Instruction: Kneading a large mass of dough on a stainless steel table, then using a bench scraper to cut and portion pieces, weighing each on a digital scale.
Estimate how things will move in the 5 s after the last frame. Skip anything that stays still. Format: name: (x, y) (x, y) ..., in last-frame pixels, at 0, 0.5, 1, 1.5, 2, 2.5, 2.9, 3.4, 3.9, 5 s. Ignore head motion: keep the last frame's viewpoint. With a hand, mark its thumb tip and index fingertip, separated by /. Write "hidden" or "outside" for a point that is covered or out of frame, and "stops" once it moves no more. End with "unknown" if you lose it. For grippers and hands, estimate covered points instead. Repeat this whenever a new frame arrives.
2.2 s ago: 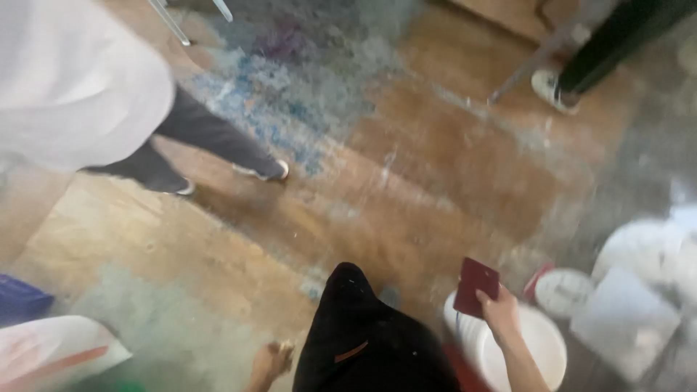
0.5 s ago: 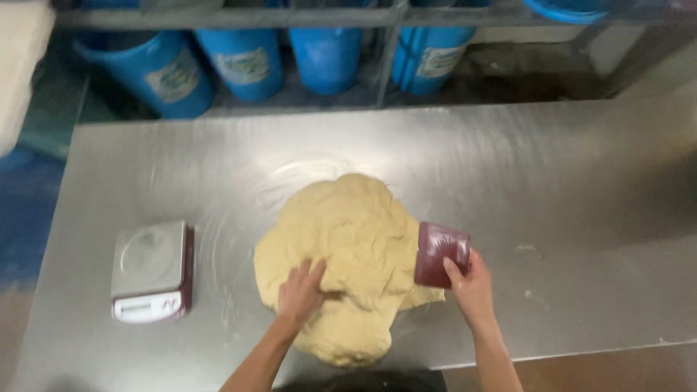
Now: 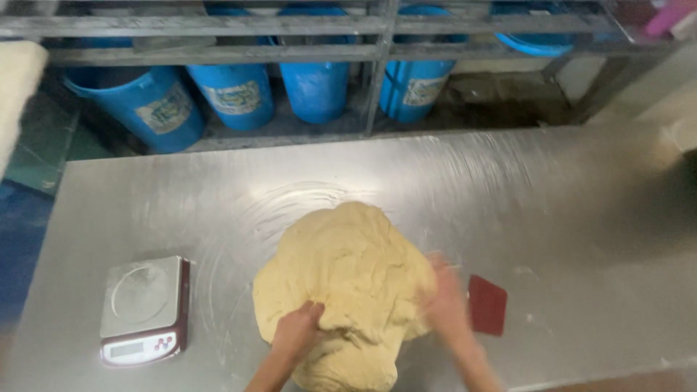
large mass of yellow dough: (343, 292) (349, 285) (359, 290) (344, 278) (344, 278) (344, 278) (344, 278) (349, 293) (350, 286) (350, 286)
left hand: (329, 330)/(320, 313) (321, 355)/(311, 316) (255, 287)/(254, 253) (325, 291)/(309, 254) (237, 328)/(302, 278) outside/(386, 365) outside/(249, 347) (274, 302)/(219, 229) (317, 322)/(294, 251) (330, 373)/(367, 357)
right hand: (419, 288)/(428, 259) (334, 334)/(330, 319) (360, 333)/(361, 287) (336, 332)/(328, 299) (393, 292)/(406, 242) outside/(336, 351) unknown

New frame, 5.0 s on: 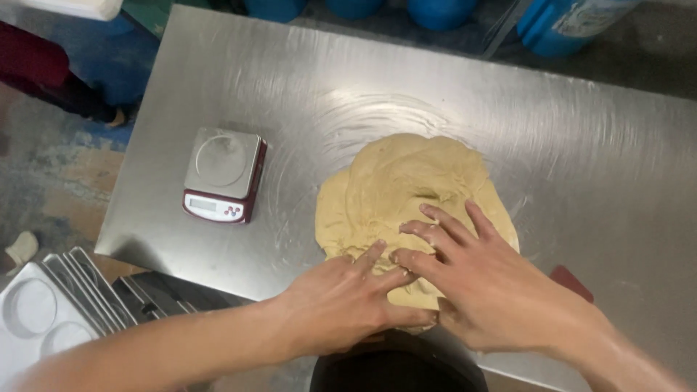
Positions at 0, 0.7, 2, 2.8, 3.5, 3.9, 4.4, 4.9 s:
large mass of yellow dough: (412, 212) (412, 212) (412, 212) (412, 212) (412, 212) (412, 212) (414, 220) (418, 225)
left hand: (389, 320)/(434, 323) (278, 209)/(350, 176) (423, 311)/(454, 279) (447, 307)/(442, 247) outside outside (394, 314)/(393, 287) (439, 193)/(426, 153)
right hand: (434, 304)/(400, 254) (445, 268)/(476, 209) (391, 318)/(396, 314) (648, 290)/(553, 211) outside/(633, 346) outside/(622, 345) (589, 383)/(590, 344) (599, 378)/(600, 342)

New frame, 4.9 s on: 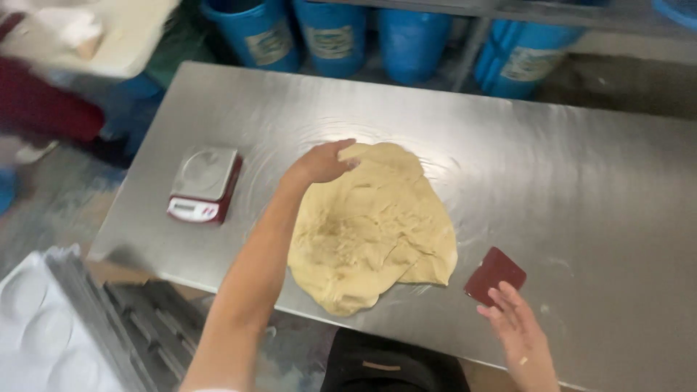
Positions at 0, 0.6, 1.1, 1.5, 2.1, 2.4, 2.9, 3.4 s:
left hand: (357, 166)/(350, 139) (368, 185)/(359, 153) outside outside outside unknown
right hand: (499, 315)/(507, 291) outside outside outside outside unknown

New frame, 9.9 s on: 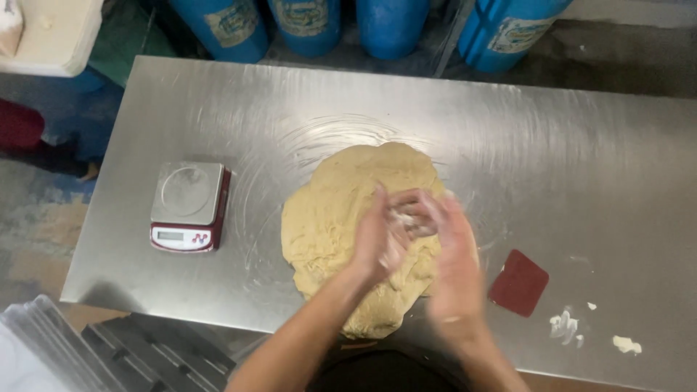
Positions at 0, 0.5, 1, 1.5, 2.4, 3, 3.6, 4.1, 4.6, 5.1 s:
large mass of yellow dough: (368, 231) (368, 231) (368, 231) (368, 231) (378, 229) (385, 228) (380, 229) stops
left hand: (363, 181)/(394, 202) (382, 204)/(407, 181) (442, 251)/(427, 194) (391, 206)/(395, 236) (350, 222)/(353, 202) (351, 246)/(355, 216) (338, 344)/(367, 303) (387, 380)/(409, 345) (387, 340)/(417, 284) (390, 321)/(405, 262)
right hand: (446, 233)/(432, 196) (370, 241)/(399, 183) (478, 207)/(453, 228) (414, 235)/(389, 230) (398, 246)/(401, 222) (383, 256)/(388, 225) (356, 333)/(366, 284) (416, 313)/(435, 320) (365, 295)/(383, 302) (378, 263)/(391, 264)

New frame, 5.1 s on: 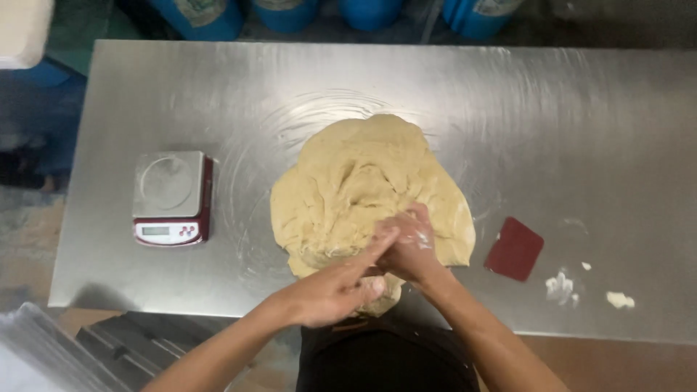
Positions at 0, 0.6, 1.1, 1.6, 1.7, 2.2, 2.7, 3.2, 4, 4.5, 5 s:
dark red plastic bench scraper: (514, 249) (514, 249) (514, 249) (514, 249) (514, 249) (499, 244) (497, 246) (497, 246) (497, 246) (478, 225) (329, 311)
large mass of yellow dough: (370, 205) (370, 205) (370, 202) (370, 200) (368, 205) (370, 215) (365, 216) (365, 216) (365, 216) (358, 205) (350, 195)
left hand: (385, 300)/(397, 238) (413, 307)/(421, 239) (353, 274)/(335, 208) (324, 278)/(333, 228) (316, 297)/(310, 241) (359, 292)/(373, 256) (362, 391)/(364, 370) outside/(372, 375) (326, 294)/(333, 236) (347, 308)/(365, 269) (337, 271)/(354, 252)
right hand: (370, 241)/(383, 241) (373, 285)/(368, 250) (377, 273)/(374, 213) (419, 254)/(424, 201) (485, 235)/(518, 199) (497, 230)/(527, 233) (386, 292)/(380, 272) (436, 280)/(448, 290) (445, 249)/(465, 197) (480, 228)/(493, 230) (370, 324)/(352, 304)

